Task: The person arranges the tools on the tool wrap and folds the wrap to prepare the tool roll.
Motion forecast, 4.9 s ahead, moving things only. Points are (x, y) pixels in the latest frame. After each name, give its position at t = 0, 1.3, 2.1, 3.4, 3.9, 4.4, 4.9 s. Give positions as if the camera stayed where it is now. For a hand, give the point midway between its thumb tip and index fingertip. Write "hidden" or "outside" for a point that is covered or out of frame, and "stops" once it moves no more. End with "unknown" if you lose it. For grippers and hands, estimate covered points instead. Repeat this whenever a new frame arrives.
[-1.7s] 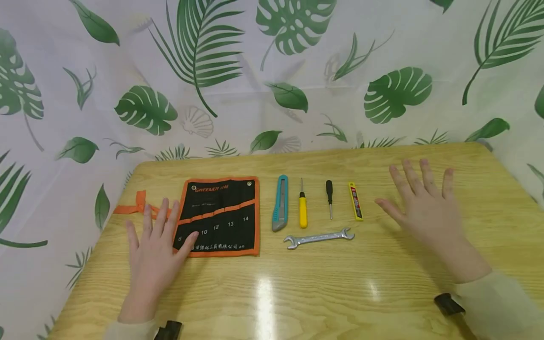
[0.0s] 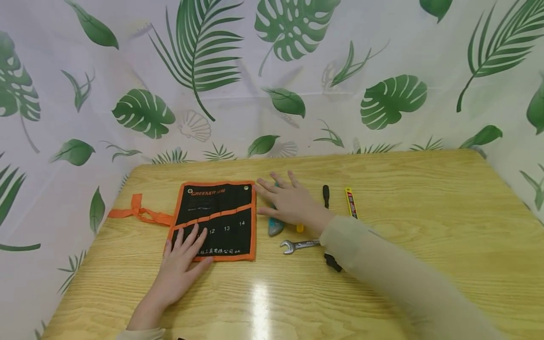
right hand: (265, 195) (264, 201) (265, 210) (264, 229) (263, 238) (262, 248) (259, 259)

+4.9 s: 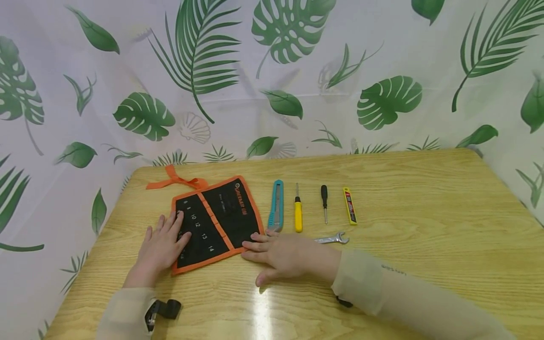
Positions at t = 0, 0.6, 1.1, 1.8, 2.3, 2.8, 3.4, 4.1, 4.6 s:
teal utility knife: (276, 207) (276, 207) (276, 207) (276, 207) (276, 207) (276, 207) (263, 202) (259, 195) (266, 182)
left hand: (203, 217) (203, 214) (203, 212) (205, 218) (203, 226) (205, 229) unknown
right hand: (258, 258) (252, 266) (254, 266) (270, 236) (278, 222) (280, 218) (279, 220) (280, 198) (291, 183)

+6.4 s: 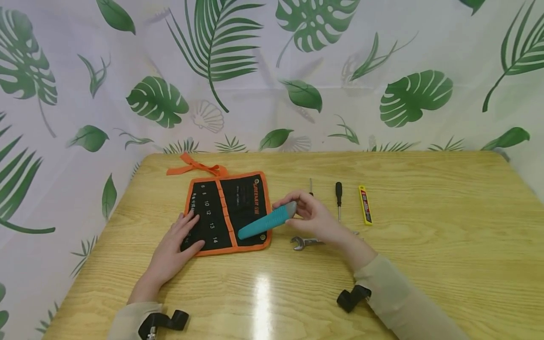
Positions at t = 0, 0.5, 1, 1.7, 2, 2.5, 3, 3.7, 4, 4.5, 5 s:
teal utility knife: (268, 221) (267, 231) (263, 234) (253, 235) (251, 235) (248, 236) (246, 236) (241, 237) stops
right hand: (291, 210) (291, 220) (286, 226) (275, 226) (273, 227) (270, 227) (268, 227) (258, 229) (255, 229) (250, 229) (247, 229)

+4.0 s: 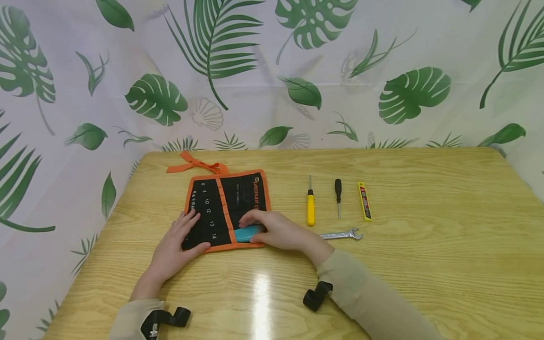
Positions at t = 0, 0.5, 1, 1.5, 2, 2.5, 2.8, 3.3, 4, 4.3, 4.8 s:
right hand: (255, 226) (250, 226) (247, 226) (246, 227) (245, 227) (254, 222) (271, 221) (295, 224) (321, 228) (334, 227) (346, 228)

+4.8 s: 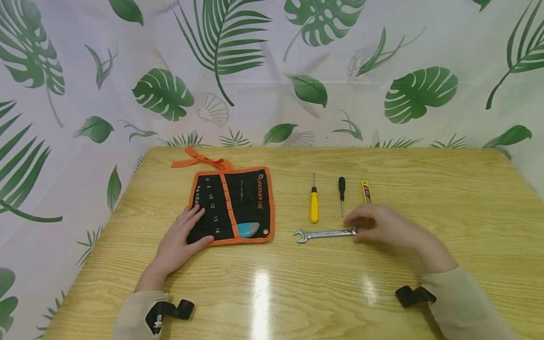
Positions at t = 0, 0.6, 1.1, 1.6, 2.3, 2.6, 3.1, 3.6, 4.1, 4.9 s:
silver open-end wrench: (329, 233) (329, 233) (329, 234) (330, 233) (331, 232) (331, 229) (330, 228) (328, 230) (317, 226) (290, 217)
right hand: (350, 226) (352, 228) (353, 229) (354, 230) (354, 227) (352, 226) (351, 221) (349, 220) (340, 216) (314, 209)

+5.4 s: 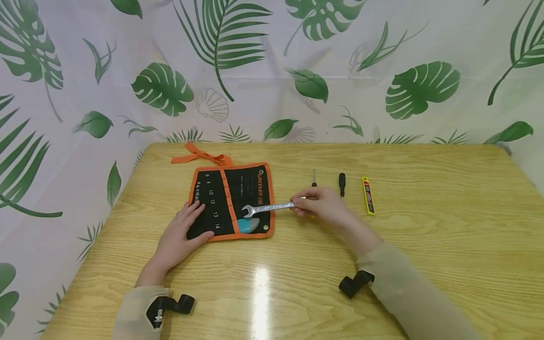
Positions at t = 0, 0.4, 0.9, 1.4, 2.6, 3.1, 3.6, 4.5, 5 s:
silver open-end wrench: (275, 207) (268, 203) (266, 204) (263, 205) (258, 207) (253, 208) (248, 209) stops
right hand: (300, 198) (291, 195) (288, 196) (287, 199) (281, 201) (277, 202) (272, 202) (283, 202) (282, 205)

